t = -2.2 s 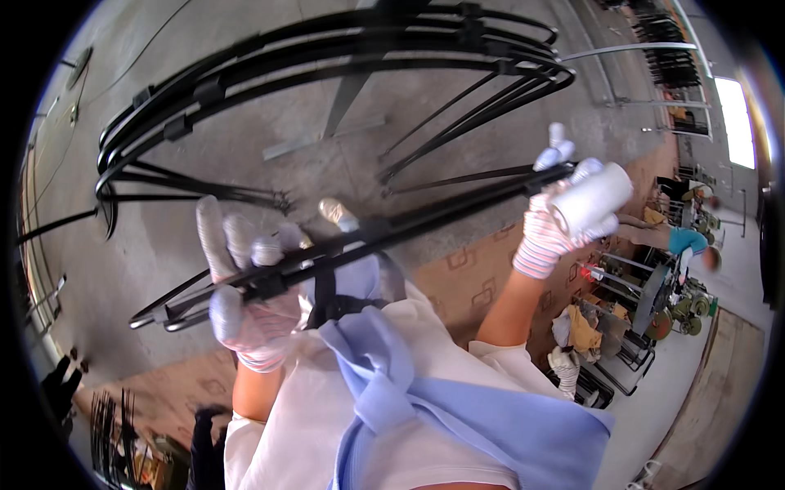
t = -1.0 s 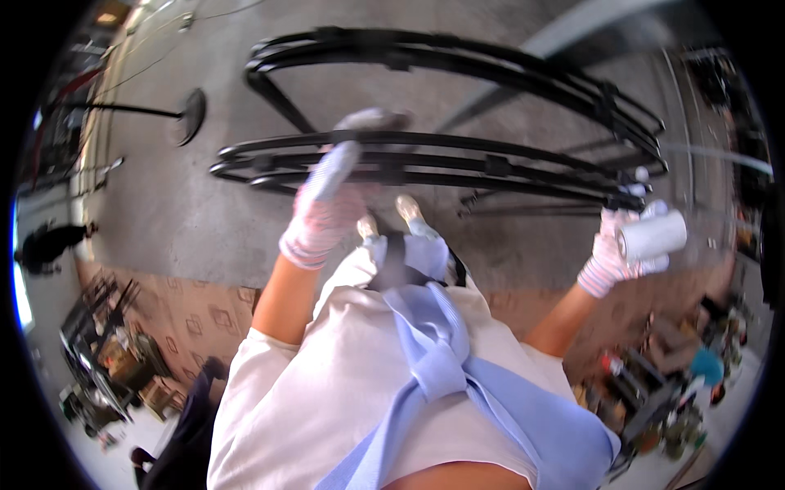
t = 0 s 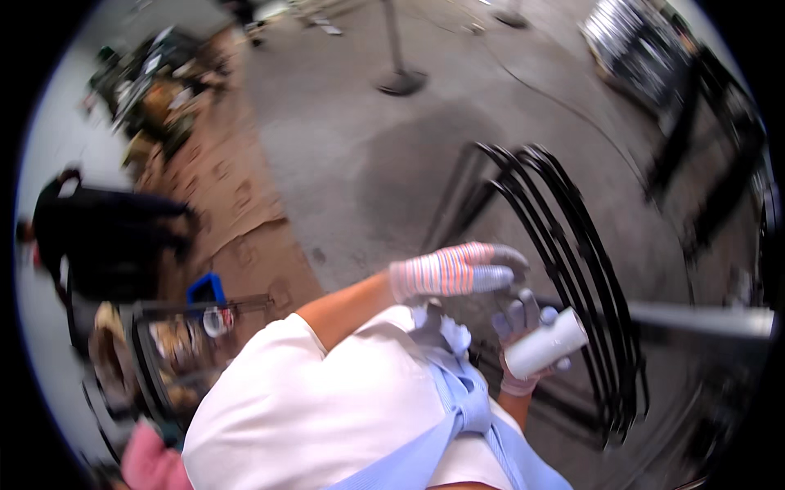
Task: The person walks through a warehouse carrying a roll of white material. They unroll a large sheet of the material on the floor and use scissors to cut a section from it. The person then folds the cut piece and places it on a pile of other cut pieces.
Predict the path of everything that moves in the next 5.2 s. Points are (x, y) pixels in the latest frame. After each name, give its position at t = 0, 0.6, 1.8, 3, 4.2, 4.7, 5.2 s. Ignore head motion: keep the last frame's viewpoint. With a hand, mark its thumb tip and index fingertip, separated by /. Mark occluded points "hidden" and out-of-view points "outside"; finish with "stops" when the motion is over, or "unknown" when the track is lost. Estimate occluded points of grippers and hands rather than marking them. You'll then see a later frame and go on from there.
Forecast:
roll of white plastic film: (546, 344) hidden (140, 166) (173, 131) (157, 124) (156, 135) (185, 150)
left hand: (510, 279)/(527, 269) (256, 279)/(254, 252) (164, 294)/(162, 283) (158, 162)/(160, 154) (159, 132)/(155, 137) (160, 140)/(151, 149) (193, 148)/(188, 170)
right hand: (563, 365)/(551, 315) (684, 110)/(666, 225) (148, 147)/(135, 174) (173, 117)/(170, 135) (155, 116)/(152, 133) (149, 133)/(150, 145) (172, 154)/(188, 160)

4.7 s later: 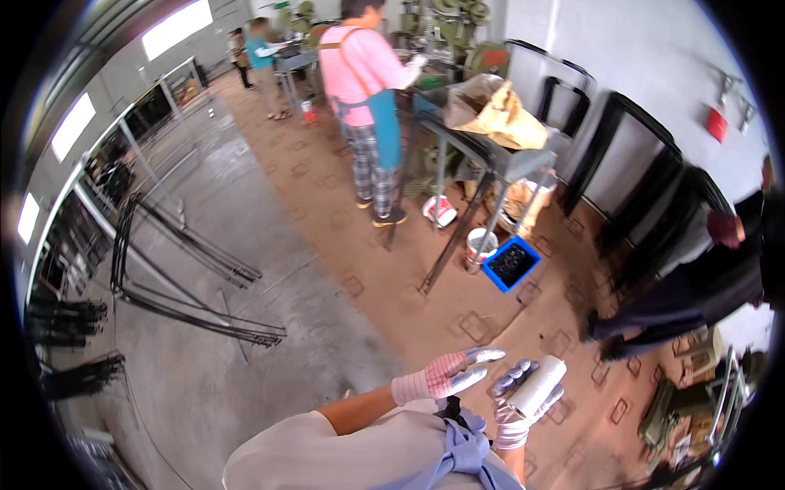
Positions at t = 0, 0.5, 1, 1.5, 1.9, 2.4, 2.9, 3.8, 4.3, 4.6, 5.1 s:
roll of white plastic film: (537, 387) (359, 355) (264, 323) (246, 266) (270, 239) (256, 215) (240, 163) (199, 164) (157, 165) (147, 176) (128, 194)
left hand: (482, 376)/(502, 353) (326, 352)/(334, 323) (248, 331)/(252, 307) (233, 288)/(232, 278) (243, 281)/(241, 267) (211, 250)/(222, 250) (198, 205)/(203, 200) (209, 171)/(204, 174) (156, 165)/(159, 171) (141, 176)/(148, 179) (133, 189)/(135, 191)
right hand: (565, 385)/(537, 365) (382, 344)/(346, 340) (272, 305)/(256, 312) (253, 243)/(234, 263) (277, 220)/(255, 243) (262, 200)/(240, 222) (250, 150)/(228, 166) (194, 156)/(195, 158) (162, 155)/(162, 162) (159, 163)/(156, 169) (131, 191)/(129, 197)

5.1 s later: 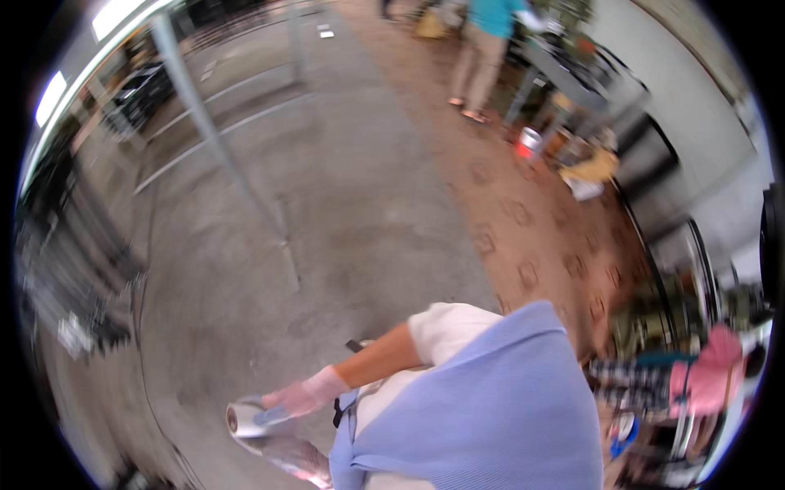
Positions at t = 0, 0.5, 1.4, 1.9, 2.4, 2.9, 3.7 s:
roll of white plastic film: (249, 419) (190, 378) (102, 344) (89, 350) (82, 333) (97, 306) (115, 312)
left hand: (268, 398)/(259, 378) (187, 410)/(182, 390) (97, 369)/(99, 359) (86, 372)/(87, 365) (73, 337)/(77, 332) (87, 312)/(94, 301) (101, 311)/(108, 305)
right hand: (265, 416)/(249, 413) (198, 384)/(181, 378) (94, 327)/(98, 343) (82, 341)/(88, 356) (79, 322)/(80, 332) (98, 293)/(94, 299) (118, 298)/(114, 302)

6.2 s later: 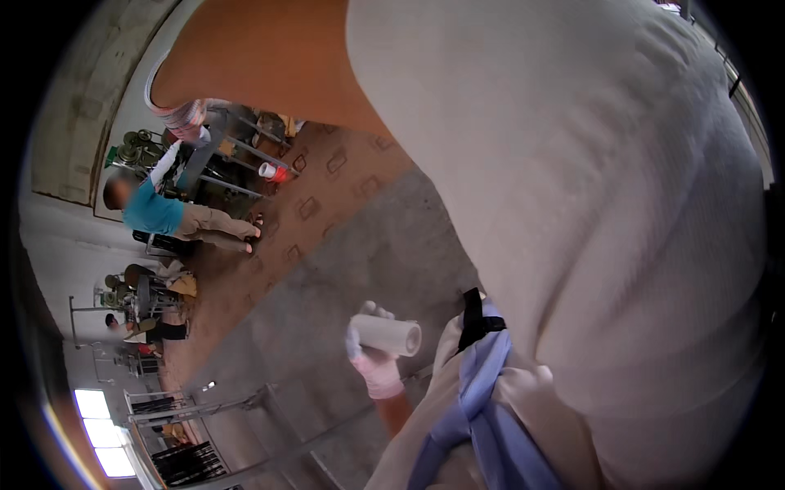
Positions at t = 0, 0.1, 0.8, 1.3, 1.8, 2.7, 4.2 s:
roll of white plastic film: (386, 336) (366, 295) (327, 201) (324, 152) (306, 81) (279, 67) (211, 133)
left hand: (351, 330)/(367, 307) (327, 296)/(340, 276) (311, 207)/(319, 185) (311, 160)/(316, 149) (298, 94)/(307, 89) (282, 83)/(281, 86) (212, 125)/(210, 138)
right hand: (236, 163)/(236, 155) (224, 154)/(225, 147) (187, 88)/(171, 71) (323, 112)/(318, 120) (308, 79)/(295, 69) (272, 60)/(267, 62) (208, 130)/(209, 139)

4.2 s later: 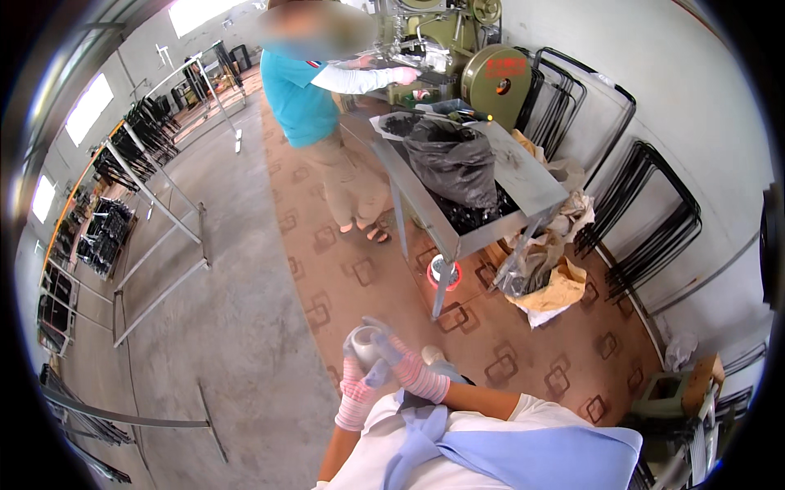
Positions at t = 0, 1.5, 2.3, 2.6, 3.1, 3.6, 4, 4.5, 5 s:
roll of white plastic film: (365, 345) (211, 277) (222, 232) (236, 246) (239, 272) (219, 335) (233, 356) (272, 324) (379, 298)
left hand: (381, 359)/(363, 330) (197, 270)/(211, 253) (204, 232)/(214, 225) (218, 246)/(225, 241) (219, 266)/(223, 261) (207, 336)/(206, 331) (223, 353)/(231, 348) (272, 321)/(278, 314) (405, 290)/(414, 289)
right hand: (372, 342)/(365, 322) (249, 131)/(266, 107) (217, 209)/(217, 215) (236, 246)/(238, 239) (234, 262)/(226, 265) (208, 313)/(214, 322) (217, 339)/(229, 333) (255, 301)/(273, 302) (375, 262)/(377, 262)

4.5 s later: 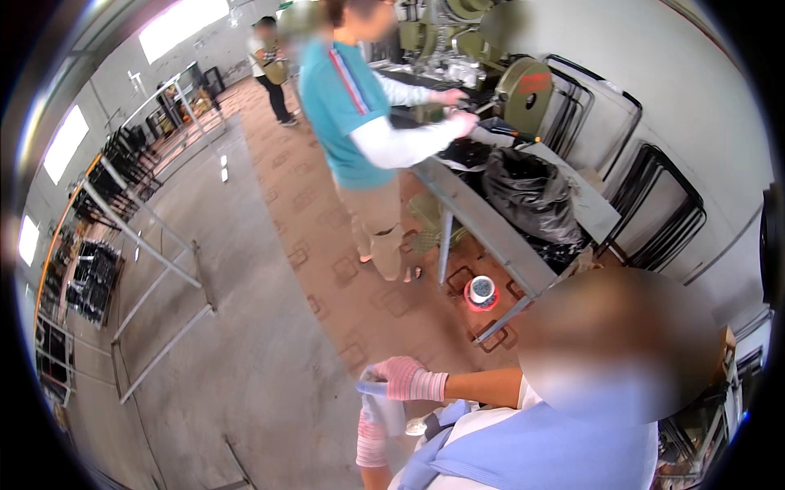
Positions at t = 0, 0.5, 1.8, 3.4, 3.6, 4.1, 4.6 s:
roll of white plastic film: (386, 407) (512, 355) (611, 326) (517, 343) (521, 345) (452, 331) (439, 367)
left hand: (390, 404)/(387, 393) (533, 341)/(533, 336) (612, 308)/(613, 326) (505, 332)/(518, 326) (505, 339)/(518, 331) (436, 360)/(454, 304) (429, 377)/(438, 361)
right hand: (362, 387)/(373, 378) (507, 320)/(497, 316) (621, 320)/(616, 309) (581, 253)/(583, 183) (575, 258)/(575, 191) (592, 162)/(560, 155) (561, 250)/(534, 257)

